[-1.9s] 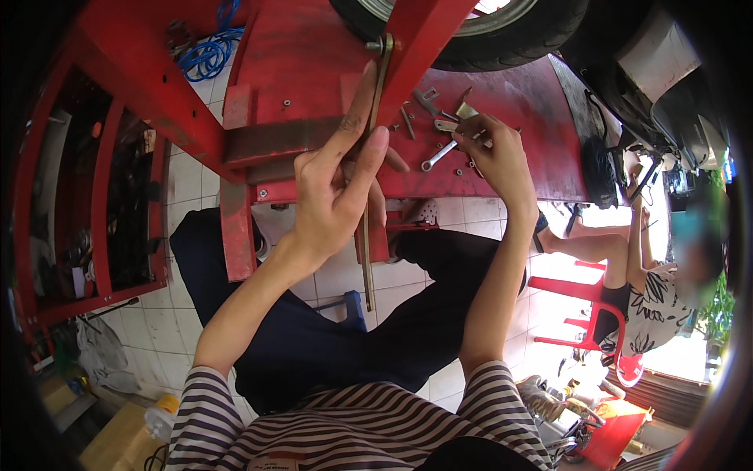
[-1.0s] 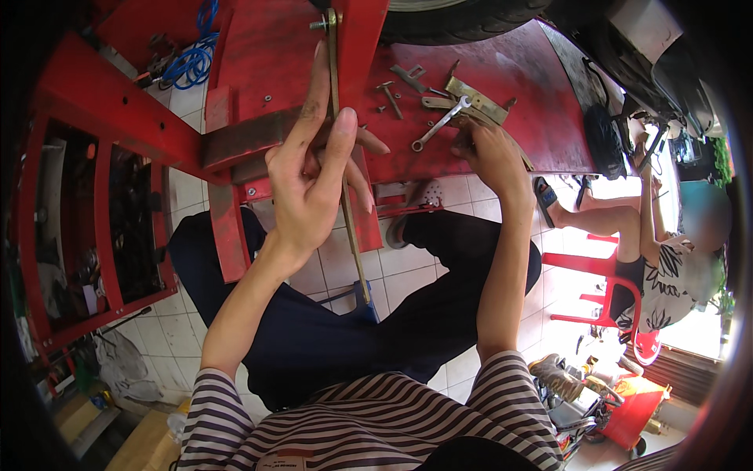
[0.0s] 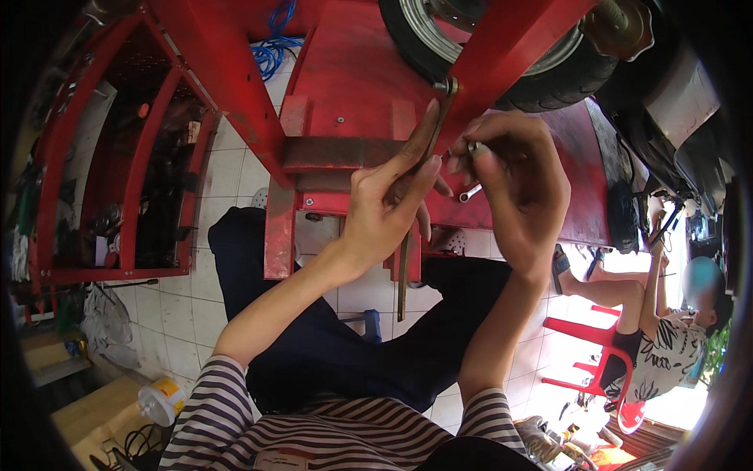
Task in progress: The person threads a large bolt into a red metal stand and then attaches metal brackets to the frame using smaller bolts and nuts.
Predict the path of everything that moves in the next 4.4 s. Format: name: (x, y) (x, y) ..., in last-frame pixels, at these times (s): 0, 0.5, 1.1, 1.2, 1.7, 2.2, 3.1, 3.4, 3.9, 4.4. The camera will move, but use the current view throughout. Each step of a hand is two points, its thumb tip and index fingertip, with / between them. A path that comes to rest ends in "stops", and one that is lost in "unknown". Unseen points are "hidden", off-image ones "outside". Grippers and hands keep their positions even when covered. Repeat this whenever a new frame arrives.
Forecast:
long curved metal bracket: (414, 200) (415, 205) (415, 198) (416, 198) (408, 193) (414, 180) stops
small silver nut: (473, 147) hidden hidden hidden hidden hidden (496, 158) (442, 143) (433, 136) (404, 117)
left hand: (432, 169)/(431, 118) (439, 168)/(439, 116) (436, 164)/(435, 108) (435, 166)/(434, 107) (432, 161)/(423, 98) (434, 159)/(413, 118) (418, 145)/(415, 135) (428, 146)/(432, 141) (420, 138)/(426, 125) (396, 128)/(396, 110)
right hand: (473, 154)/(479, 127) (525, 129)/(525, 118) (502, 121)/(501, 117) (503, 121)/(501, 116) (504, 122)/(506, 117) (506, 121)/(512, 117) (492, 145)/(506, 150) (439, 144)/(451, 137) (431, 142)/(442, 131) (476, 116)/(491, 87)

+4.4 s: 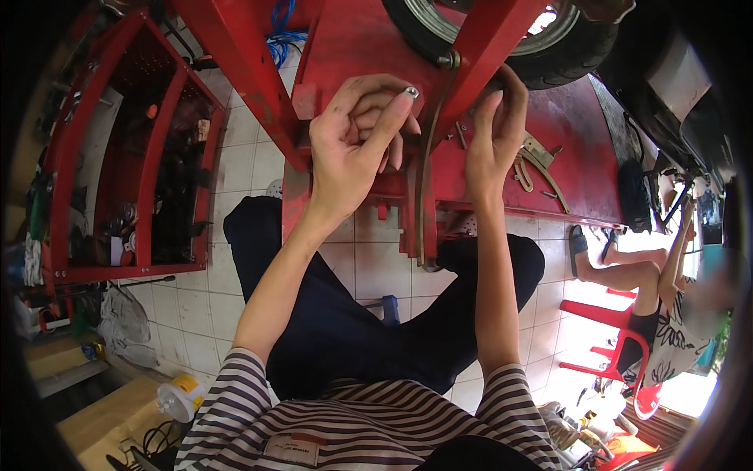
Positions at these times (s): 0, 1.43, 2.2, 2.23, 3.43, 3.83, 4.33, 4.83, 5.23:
small silver nut: (412, 92) (437, 62) (437, 56) (437, 55) (439, 58) (443, 59) stops
left hand: (405, 102)/(404, 86) (427, 68)/(421, 47) (428, 70)/(424, 53) (429, 70)/(422, 54) (424, 56)/(380, 21) (432, 72)/(420, 58) (429, 62)/(426, 51) (433, 62)/(428, 45) (429, 64)/(427, 41)
right hand: (481, 89)/(494, 62) (475, 86)/(482, 75) (460, 85)/(477, 72) (458, 85)/(476, 73) (457, 87)/(476, 75) (456, 88)/(477, 75) (457, 87)/(477, 76) (458, 89)/(477, 79) (469, 88)/(481, 76)

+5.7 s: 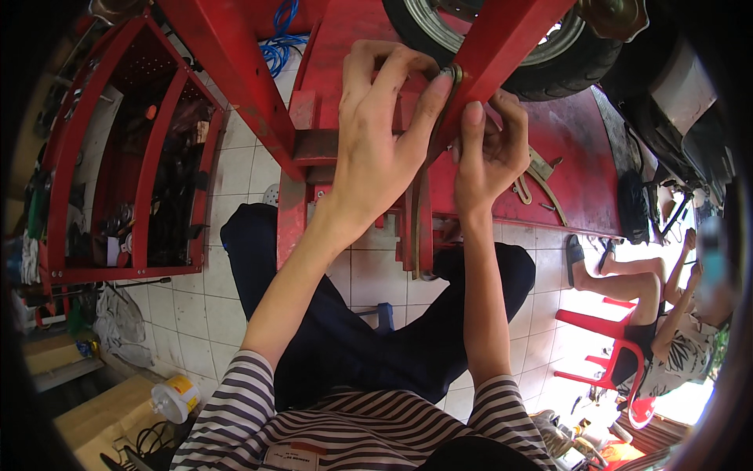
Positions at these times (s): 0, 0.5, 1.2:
left hand: (432, 82)/(428, 64) (431, 81)/(428, 66) (401, 82)/(374, 62)
right hand: (459, 104)/(478, 96) (473, 103)/(483, 87) (503, 180)/(498, 156)

